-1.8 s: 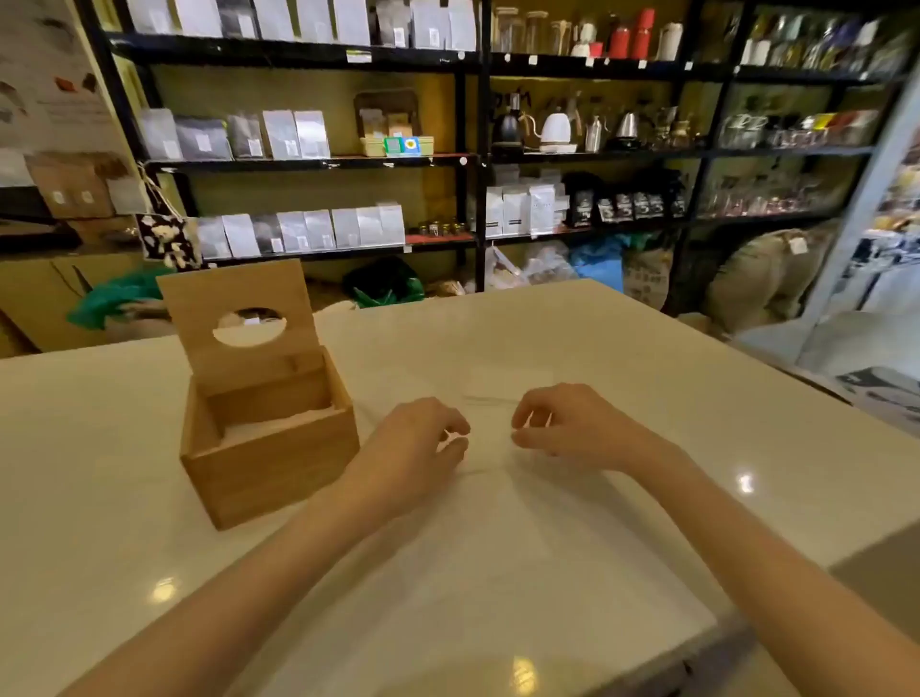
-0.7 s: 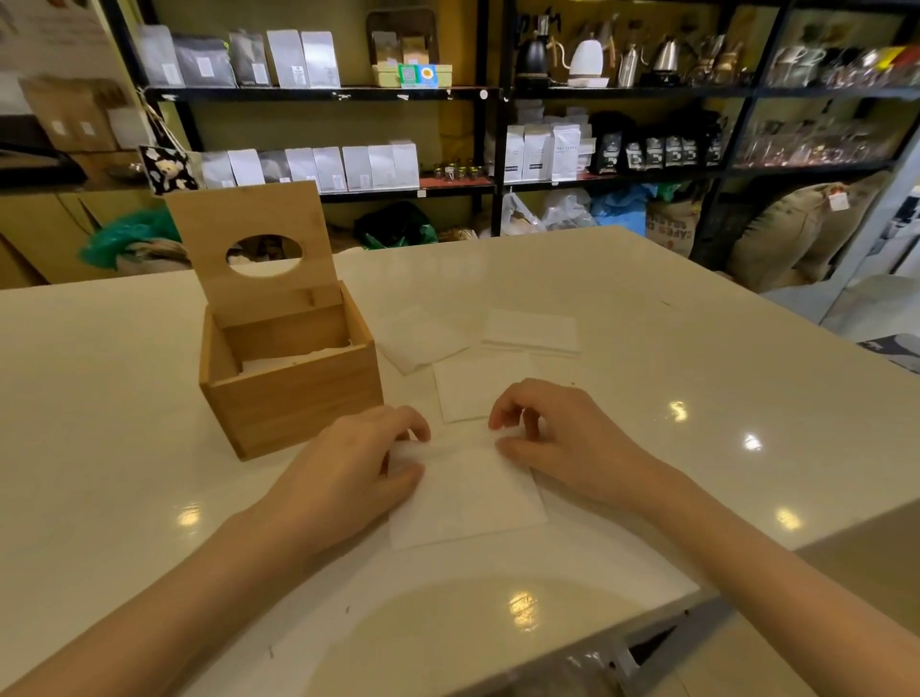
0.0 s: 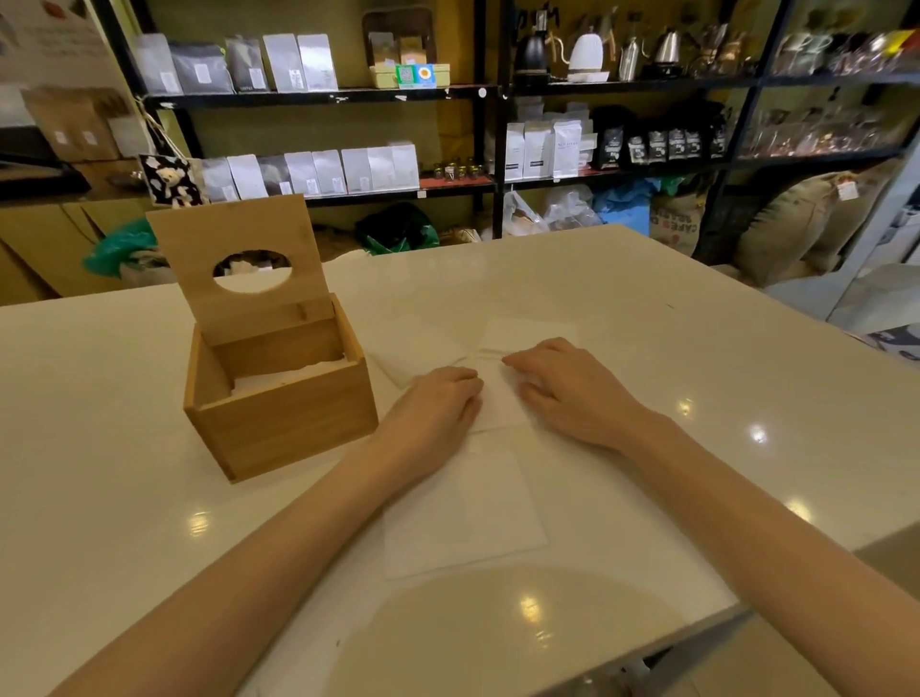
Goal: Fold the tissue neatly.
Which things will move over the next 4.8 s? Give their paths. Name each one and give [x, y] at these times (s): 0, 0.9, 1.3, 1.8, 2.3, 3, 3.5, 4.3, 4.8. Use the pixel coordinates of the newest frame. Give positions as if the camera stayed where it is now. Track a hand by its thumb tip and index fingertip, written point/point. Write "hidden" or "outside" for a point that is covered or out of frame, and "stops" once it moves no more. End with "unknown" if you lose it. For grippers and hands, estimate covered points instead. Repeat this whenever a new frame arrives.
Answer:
white folded tissue: [492, 394] [491, 381] [455, 474] [459, 497] [463, 501] [459, 521] [459, 521] [459, 521] hidden
white folded tissue: [526, 335] [526, 335] [526, 335] [526, 335] [526, 335] [529, 340] [542, 335] [458, 475] [462, 487]
left hand: [480, 388]/[480, 381] [460, 323]/[470, 312] [421, 433]/[439, 425] [421, 458]/[429, 452] [450, 433]/[460, 420] [489, 323]/[493, 314] [510, 310]/[503, 304] [405, 464]/[407, 440] [414, 484]/[409, 447]
right hand: [524, 377]/[505, 359] [526, 363]/[534, 301] [495, 437]/[486, 422] [500, 467]/[492, 453] [493, 465]/[491, 453] [566, 335]/[568, 325] [578, 336]/[582, 317] [495, 467]/[494, 445] [499, 469]/[489, 429]

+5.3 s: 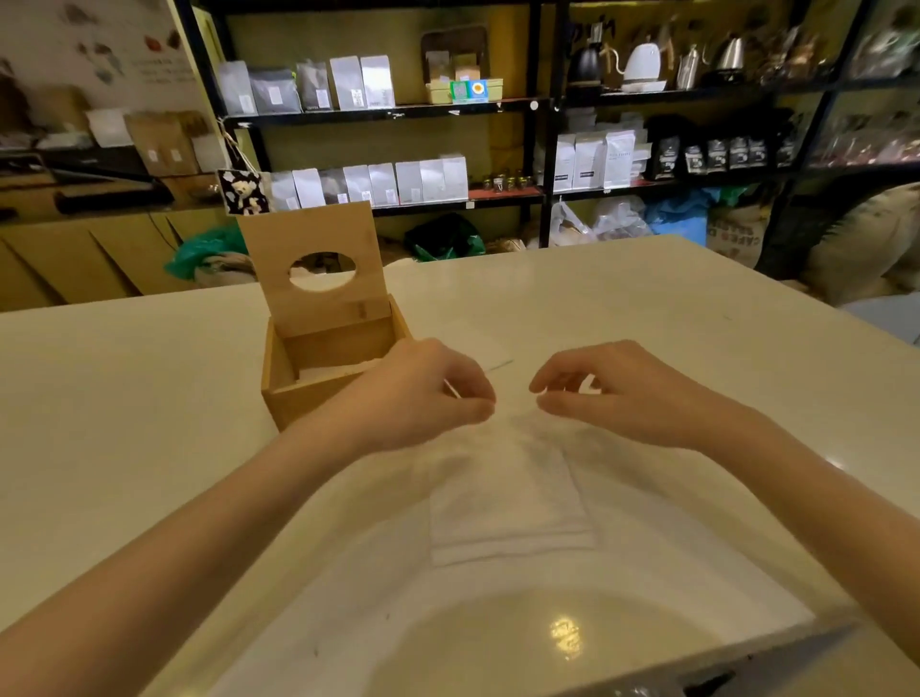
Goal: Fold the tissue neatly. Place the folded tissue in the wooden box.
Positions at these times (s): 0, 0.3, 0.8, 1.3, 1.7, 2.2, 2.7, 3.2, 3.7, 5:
white folded tissue: [474, 354] [474, 354] [460, 361] [488, 341] [491, 255] [527, 441] [508, 492] [509, 496] [501, 498] [338, 354]
left hand: [499, 404]/[505, 400] [480, 278]/[488, 272] [469, 335]/[479, 322] [477, 316]/[479, 307] [476, 242]/[483, 240] [467, 433]/[475, 418] [457, 486]/[456, 458] [474, 496]/[474, 426] [462, 471]/[465, 460] [305, 332]/[289, 333]
right hand: [535, 395]/[524, 394] [514, 300]/[508, 297] [491, 342]/[501, 336] [517, 313]/[512, 307] [530, 226]/[524, 206] [558, 394]/[552, 388] [542, 455]/[535, 442] [542, 474]/[520, 422] [538, 462]/[527, 453] [371, 318]/[379, 316]

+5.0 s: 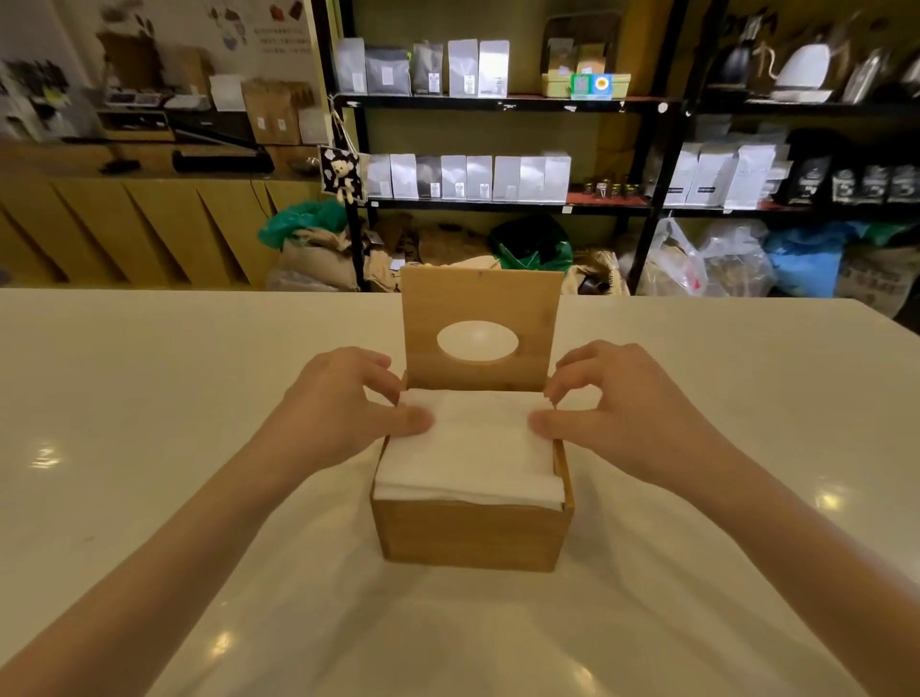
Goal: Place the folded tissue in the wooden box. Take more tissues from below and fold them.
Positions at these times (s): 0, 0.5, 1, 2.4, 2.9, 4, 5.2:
wooden tissue box with hinged lid: [473, 481] [473, 481] [473, 481] [469, 482] [463, 531] [458, 520] [458, 520]
white folded tissue: [471, 446] [470, 461] [473, 466] [467, 497] stops
left hand: [436, 410]/[414, 405] [432, 437]/[419, 429] [439, 421]/[417, 426] [461, 459]/[410, 501] outside/[444, 502] outside outside
right hand: [521, 412]/[529, 408] [528, 428]/[526, 428] [524, 420]/[535, 431] [499, 445]/[522, 479] [502, 632]/[541, 466] outside outside

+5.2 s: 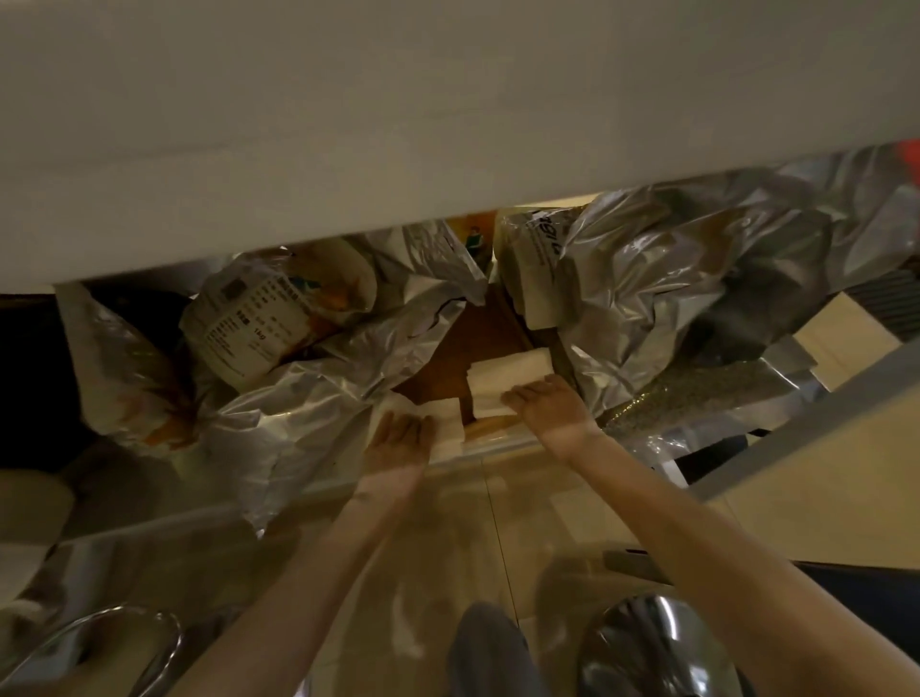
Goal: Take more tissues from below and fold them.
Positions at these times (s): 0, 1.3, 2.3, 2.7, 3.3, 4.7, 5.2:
stack of white tissues: [420, 427] [417, 502] hidden [233, 20] hidden outside [182, 15]
stack of white tissues: [510, 382] [570, 476] hidden outside hidden hidden hidden
left hand: [406, 489]/[417, 438] [410, 469]/[404, 446] unknown
right hand: [528, 410]/[503, 387] [572, 466]/[562, 457] unknown

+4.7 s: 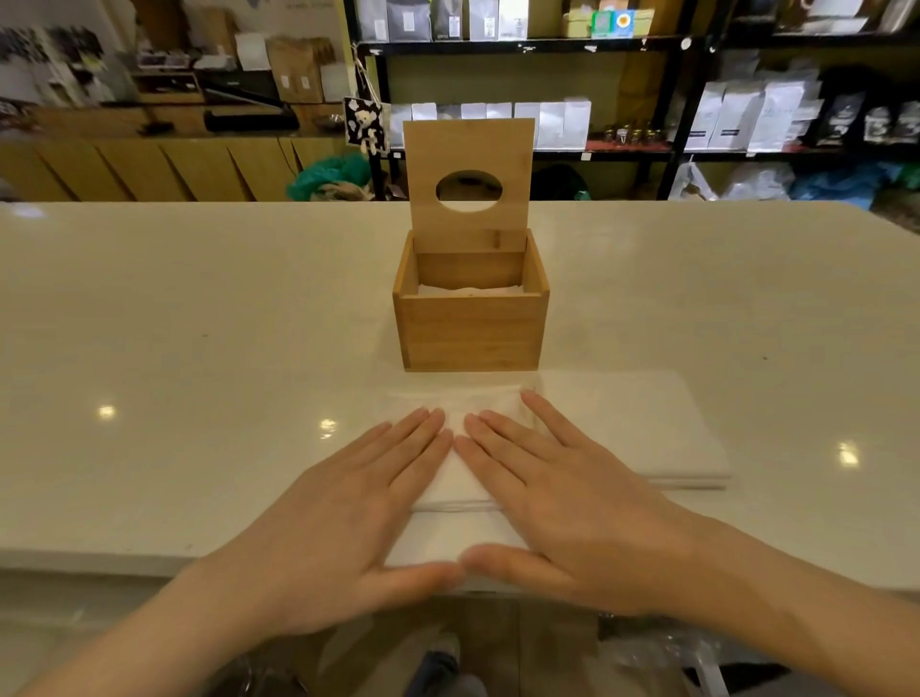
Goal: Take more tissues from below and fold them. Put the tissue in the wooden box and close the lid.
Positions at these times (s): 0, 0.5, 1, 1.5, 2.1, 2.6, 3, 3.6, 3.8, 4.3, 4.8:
stack of white tissues: [460, 450] [457, 504] [528, 437] [686, 370] [651, 438] [636, 429] [591, 430] [594, 429] [593, 432] [595, 429] [511, 248]
stack of white tissues: [632, 424] [632, 424] [632, 424] [632, 424] [632, 424] [632, 424] [606, 483] [597, 490] [595, 494] hidden hidden
left hand: [481, 569]/[477, 420] [422, 600]/[441, 520] [524, 397]/[523, 420] [639, 310]/[665, 325] [616, 412]/[611, 380] [597, 397]/[595, 377] [527, 370]/[526, 325] [559, 399]/[552, 356] [560, 423]/[560, 393] [548, 428]/[551, 379] [457, 221]/[466, 213]
right hand: [447, 555]/[440, 425] [484, 580]/[476, 512] [579, 396]/[557, 406] [726, 297]/[676, 295] [643, 368]/[650, 353] [661, 390]/[643, 349] [684, 340]/[652, 362] [619, 408]/[596, 347] [612, 421]/[587, 373] [631, 416]/[615, 385] [564, 215]/[538, 222]

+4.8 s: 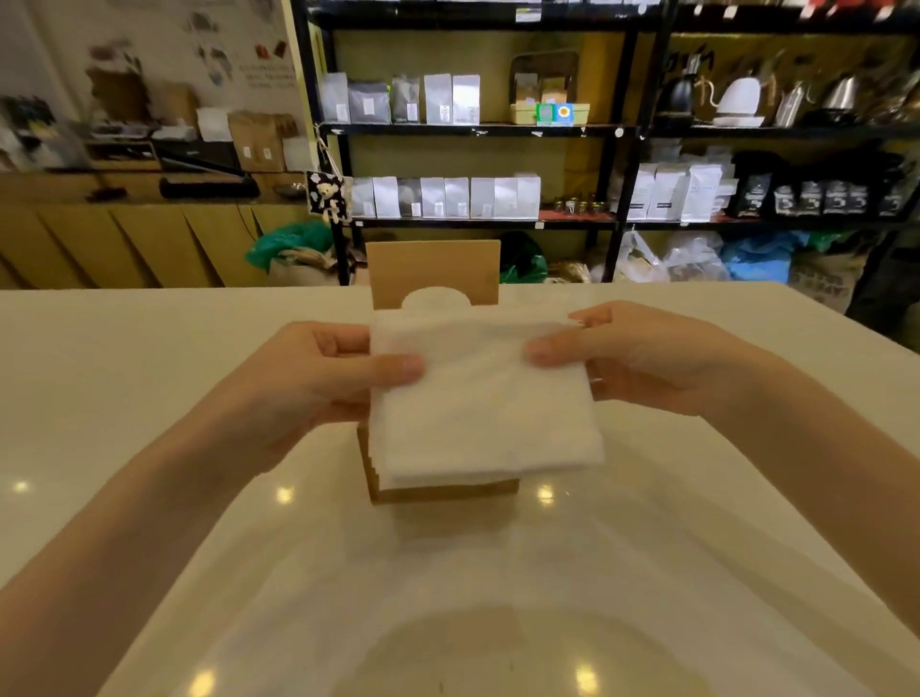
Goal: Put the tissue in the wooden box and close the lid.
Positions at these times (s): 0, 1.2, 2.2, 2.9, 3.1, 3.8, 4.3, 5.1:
stack of white tissues: [483, 394] [442, 405] [443, 401] [446, 413] [446, 409] [440, 409] [438, 419] [443, 410]
left hand: [424, 376]/[432, 352] [415, 388]/[389, 398] [422, 385]/[413, 383] [408, 426]/[407, 378] [409, 397]/[399, 389] [415, 382]/[417, 381] [436, 413]/[437, 388] [408, 416]/[400, 394]
right hand: [538, 365]/[508, 356] [462, 385]/[474, 385] [460, 376]/[456, 380] [496, 421]/[472, 387] [471, 390]/[467, 377] [452, 365]/[457, 363] [431, 395]/[433, 381] [473, 401]/[478, 381]

